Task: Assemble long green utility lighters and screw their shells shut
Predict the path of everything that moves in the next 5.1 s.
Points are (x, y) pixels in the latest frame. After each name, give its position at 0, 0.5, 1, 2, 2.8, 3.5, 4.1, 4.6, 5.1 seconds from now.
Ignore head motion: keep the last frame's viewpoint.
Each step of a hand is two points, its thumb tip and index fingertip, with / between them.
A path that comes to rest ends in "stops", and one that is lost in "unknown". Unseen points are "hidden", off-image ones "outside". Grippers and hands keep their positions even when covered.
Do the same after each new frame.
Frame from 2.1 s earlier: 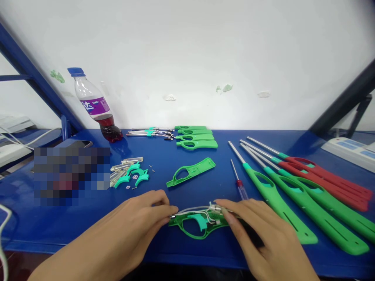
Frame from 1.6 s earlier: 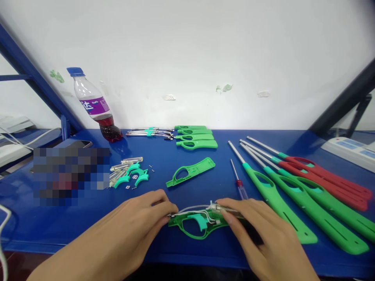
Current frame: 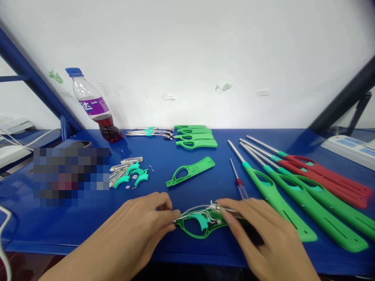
long green utility lighter: (200, 221) (201, 220) (202, 219) (203, 220) (204, 219) (206, 219) (210, 220) (215, 220) (217, 220)
left hand: (170, 221)/(179, 230) (172, 215)/(179, 219) (174, 209)/(177, 225) (167, 210)/(179, 228) (188, 214)/(191, 218) (194, 220)/(200, 223) (195, 225)/(208, 218) (198, 232)/(212, 220) (200, 232)/(214, 218)
right hand: (227, 214)/(217, 205) (229, 213)/(219, 206) (227, 208)/(219, 202) (226, 209)/(217, 202) (232, 210)/(224, 207) (233, 211)/(222, 209) (230, 209)/(223, 206) (231, 206)/(224, 208) (239, 201)/(231, 191)

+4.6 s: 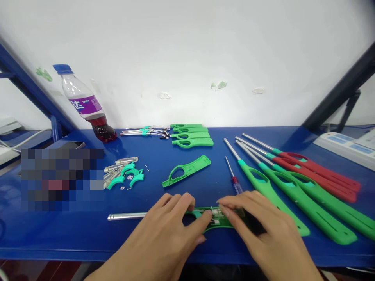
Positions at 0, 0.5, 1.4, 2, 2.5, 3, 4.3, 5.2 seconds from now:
long green utility lighter: (211, 219) (212, 218) (211, 214) (202, 214) (201, 215) (200, 215) stops
green lighter shell cover: (187, 170) (187, 170) (187, 170) (189, 168) (189, 170) (197, 168) (207, 214) (207, 214)
left hand: (194, 231)/(208, 219) (196, 232)/(209, 217) (194, 225)/(209, 211) (169, 179)/(175, 175) (166, 181)/(172, 182) (164, 176)/(171, 179) (170, 209)/(181, 211) (170, 208)/(177, 220)
right hand: (226, 204)/(220, 206) (234, 199)/(226, 190) (236, 198)/(228, 192) (241, 200)/(235, 196) (243, 202)/(236, 199) (241, 207)/(247, 181) (223, 218)/(219, 199) (224, 217)/(215, 199)

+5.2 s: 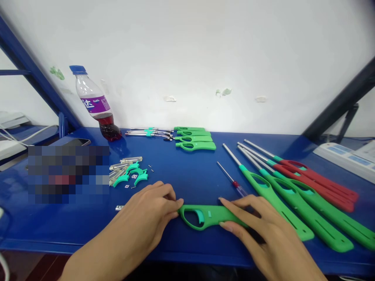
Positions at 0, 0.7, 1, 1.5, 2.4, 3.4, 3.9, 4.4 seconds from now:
long green utility lighter: (202, 219) (203, 217) (202, 216) (207, 211) (214, 218) (211, 214) (213, 225) (215, 226)
green lighter shell cover: (210, 215) (210, 216) (209, 215) (216, 212) (222, 221) (222, 215) hidden hidden
left hand: (173, 208)/(180, 220) (163, 209)/(179, 195) (161, 210)/(164, 209) (174, 202)/(181, 203) (176, 199)/(195, 196) (177, 214)/(199, 200) (213, 236)/(215, 218) (204, 233)/(214, 218)
right hand: (227, 219)/(218, 202) (227, 222)/(221, 204) (227, 221)/(221, 205) (231, 217)/(227, 205) (238, 230)/(222, 212) (246, 225)/(239, 213) (241, 233)/(234, 224) unknown

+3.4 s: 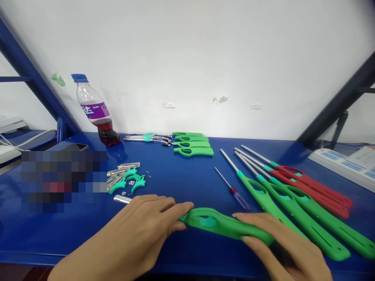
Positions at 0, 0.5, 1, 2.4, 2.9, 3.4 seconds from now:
long green utility lighter: (208, 222) (210, 233) (212, 235) (185, 218) stops
left hand: (174, 222)/(196, 207) (210, 245)/(212, 227) (201, 241)/(211, 226) (127, 191)/(128, 194) (124, 194)/(120, 202) unknown
right hand: (243, 233)/(236, 220) (238, 242)/(231, 233) unknown

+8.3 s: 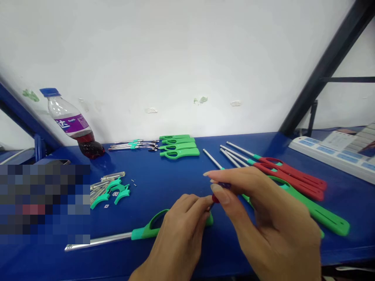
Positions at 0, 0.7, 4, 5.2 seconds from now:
long green utility lighter: (159, 223) (160, 223) (189, 218) (190, 218)
red and purple handled screwdriver: (216, 197) (218, 195) (206, 197) (212, 194)
left hand: (206, 210)/(221, 204) (203, 207)/(220, 205) (194, 223)/(195, 209) (183, 224)/(197, 209)
right hand: (218, 186)/(208, 179) (220, 182)/(210, 177) (211, 190)/(204, 178) (213, 192)/(212, 179)

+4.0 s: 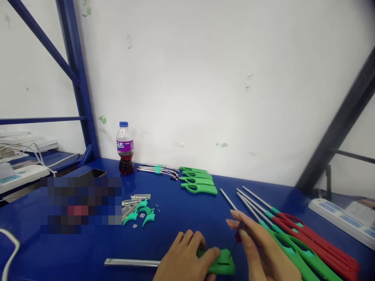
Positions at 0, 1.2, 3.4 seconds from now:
left hand: (213, 271)/(216, 251) (202, 267)/(219, 252) unknown

